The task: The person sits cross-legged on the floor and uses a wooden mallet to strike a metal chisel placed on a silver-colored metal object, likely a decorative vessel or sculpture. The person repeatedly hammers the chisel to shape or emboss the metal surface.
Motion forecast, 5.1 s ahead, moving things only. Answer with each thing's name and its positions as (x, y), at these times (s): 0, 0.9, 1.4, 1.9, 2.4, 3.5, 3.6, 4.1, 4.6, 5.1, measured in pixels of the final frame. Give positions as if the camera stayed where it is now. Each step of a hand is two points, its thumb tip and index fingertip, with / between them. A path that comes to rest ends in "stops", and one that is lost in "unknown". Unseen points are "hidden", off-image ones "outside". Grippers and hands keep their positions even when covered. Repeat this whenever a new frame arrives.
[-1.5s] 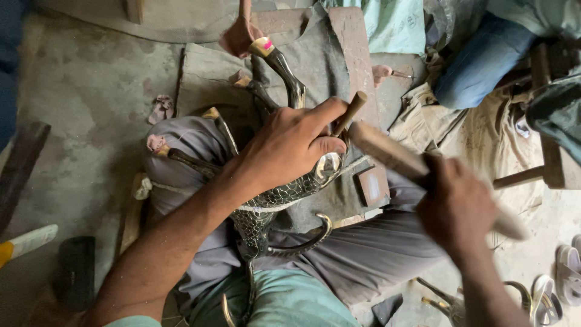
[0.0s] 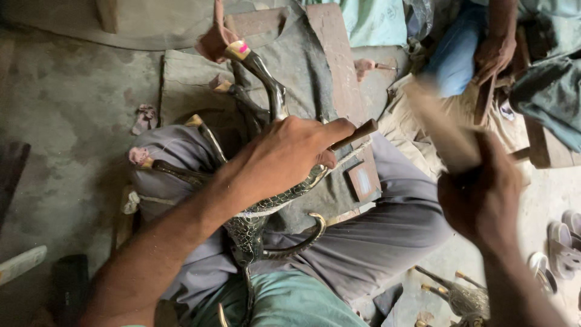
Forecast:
wooden mallet stick: (454, 145) (413, 165) (432, 148) (419, 55) (371, 70) (403, 231) (401, 218) (388, 187) (444, 168) (405, 103)
metal chisel: (347, 140) (341, 102) (346, 137) (299, 116) (289, 115) (349, 189) (350, 191) (346, 140) (348, 141) (310, 127)
left hand: (326, 142)/(355, 125) (344, 128)/(342, 95) (332, 144)/(349, 132) (312, 135)/(298, 112) (310, 135)/(290, 127) (321, 167)/(354, 175) (323, 170)/(349, 173) (332, 145)/(349, 132) (325, 135)/(349, 129) (317, 147)/(310, 118)
right hand: (449, 170)/(457, 138) (418, 195)/(429, 162) (444, 176)/(464, 148) (446, 98)/(443, 60) (440, 74)/(421, 44) (385, 219)/(410, 203) (385, 223)/(407, 201) (378, 213)/(393, 185) (404, 197)/(422, 183) (455, 125)/(443, 92)

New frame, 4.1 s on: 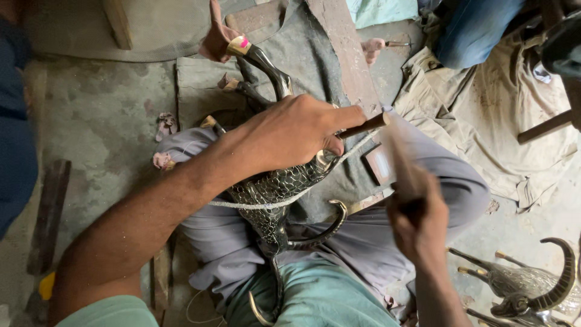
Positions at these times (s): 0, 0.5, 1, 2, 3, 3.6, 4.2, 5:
wooden mallet stick: (406, 173) (462, 148) (412, 87) (511, 118) (412, 173) (484, 174) (486, 68) (454, 76)
metal chisel: (356, 130) (358, 131) (318, 121) (349, 124) (357, 128) (380, 147) (333, 115) (287, 94)
left hand: (342, 136)/(358, 121) (334, 127)/(358, 119) (326, 140)/(317, 112) (344, 137)/(352, 120) (355, 132)/(373, 114) (350, 131)/(367, 127) (334, 127)/(343, 104) (308, 109)/(294, 102)
right hand: (397, 200)/(411, 171) (422, 182)/(440, 166) (466, 104)/(451, 71) (488, 159)/(496, 115) (412, 196)/(427, 165) (449, 171)/(488, 157) (488, 109)/(502, 72) (522, 103)/(490, 31)

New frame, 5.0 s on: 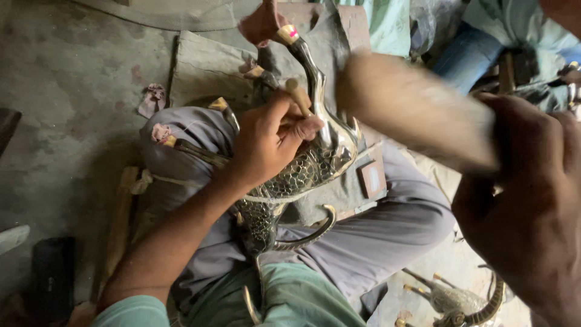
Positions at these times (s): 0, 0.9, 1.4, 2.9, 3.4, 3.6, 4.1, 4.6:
wooden mallet stick: (445, 127) (409, 97) (369, 69) (405, 14) (409, 12) (420, 38) (432, 62) (482, 40)
metal chisel: (303, 104) (319, 120) (288, 112) (326, 26) (340, 32) (342, 38) (348, 49) (354, 33)
left hand: (320, 122)/(307, 112) (325, 136)/(321, 116) (304, 120)/(292, 119) (330, 56)/(320, 22) (342, 64)/(330, 36) (340, 69)/(334, 43) (346, 79)/(343, 48) (354, 63)/(351, 26)
right hand: (485, 158)/(478, 104) (454, 113)/(449, 82) (409, 67)/(400, 45) (434, 46)/(427, 10) (440, 64)/(430, 28) (433, 82)/(426, 39) (451, 93)/(467, 53) (457, 81)/(484, 36)

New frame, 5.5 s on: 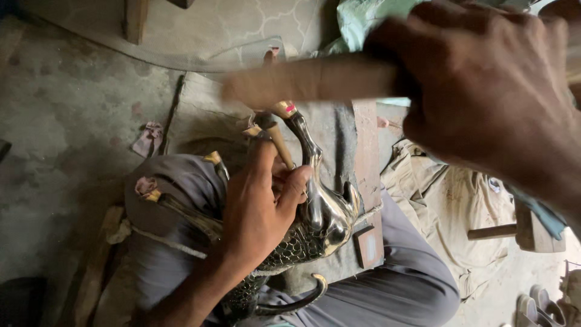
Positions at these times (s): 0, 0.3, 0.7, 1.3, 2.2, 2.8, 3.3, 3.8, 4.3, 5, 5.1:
wooden mallet stick: (354, 77) (349, 98) (312, 86) (413, 105) (465, 122) (389, 63) (343, 69) (391, 116) (452, 118) (460, 111) (477, 93)
metal chisel: (284, 153) (282, 161) (274, 171) (309, 155) (351, 143) (296, 145) (281, 160) (302, 158) (338, 136) (351, 134) (343, 128)
left hand: (309, 168)/(289, 150) (307, 172)/(287, 163) (301, 176)/(284, 169) (327, 167)/(313, 159) (345, 160)/(352, 134) (317, 160)/(298, 149) (308, 165)/(288, 166) (324, 166)/(309, 162) (339, 161)/(328, 144) (344, 153)/(350, 130) (339, 149)/(334, 130)
right hand: (413, 81)/(387, 54) (412, 97)/(387, 62) (404, 92)/(370, 38) (464, 123)/(456, 90) (460, 149)/(465, 114) (442, 103)/(427, 73) (448, 108)/(421, 59) (454, 113)/(439, 77) (499, 144)/(482, 111) (481, 139)/(481, 108) (473, 130)/(480, 90)

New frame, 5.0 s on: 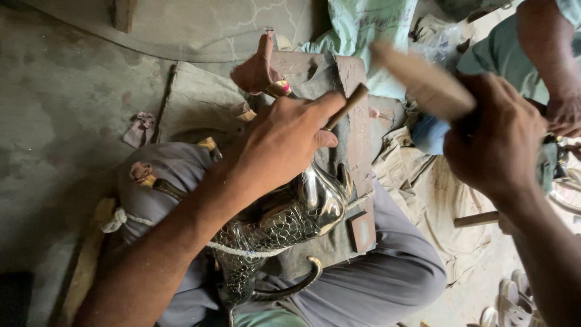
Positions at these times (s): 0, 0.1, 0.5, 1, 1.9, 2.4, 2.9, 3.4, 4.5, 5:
wooden mallet stick: (440, 91) (456, 72) (416, 31) (385, 81) (390, 94) (469, 69) (433, 78) (428, 19) (433, 66) (437, 272)
metal chisel: (339, 114) (331, 109) (304, 108) (290, 122) (299, 141) (308, 98) (334, 102) (306, 98) (318, 99) (216, 139)
left hand: (332, 133)/(338, 110) (328, 129)/(322, 111) (318, 129)/(301, 112) (310, 129)/(294, 122) (318, 142)/(304, 139) (322, 120)/(306, 100) (334, 112)/(336, 91) (321, 121)/(309, 102) (325, 119)/(313, 103) (229, 150)/(216, 138)
right hand: (460, 118)/(460, 87) (453, 107)/(458, 69) (459, 58)/(434, 18) (442, 105)/(431, 49) (454, 95)/(453, 67) (492, 109)/(501, 79) (477, 93)/(459, 64) (457, 50)/(438, 25) (493, 99)/(483, 72) (410, 282)/(413, 281)

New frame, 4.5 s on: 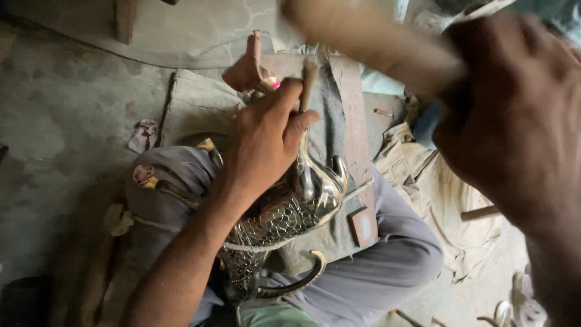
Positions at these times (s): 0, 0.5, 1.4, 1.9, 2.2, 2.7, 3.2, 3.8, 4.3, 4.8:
wooden mallet stick: (409, 55) (439, 262) outside (375, 284) (379, 272) (406, 257) (405, 143) (376, 109) (401, 205) (413, 256)
metal chisel: (305, 95) (210, 140) (238, 223) (228, 215) (204, 211) (252, 185) (259, 184) (276, 180) (318, 197) (331, 223)
engraved metal ibex figurine: (274, 220) (274, 220) (288, 271) (267, 242) (275, 255) stops
left hand: (314, 114)/(301, 99) (223, 149)/(210, 139) (246, 230)/(238, 231) (230, 224)/(226, 225) (222, 221)/(218, 211) (274, 201)/(258, 177) (281, 196)/(257, 190) (294, 199)/(274, 183) (309, 217)/(317, 191) (308, 216)/(335, 215)
right hand: (468, 82)/(454, 56) (413, 273)/(417, 272) outside (355, 305)/(351, 291) (362, 277)/(373, 273) (376, 270)/(392, 256) (405, 174)/(428, 135) (409, 151)/(405, 116) (422, 228)/(418, 200) (379, 274)/(406, 263)

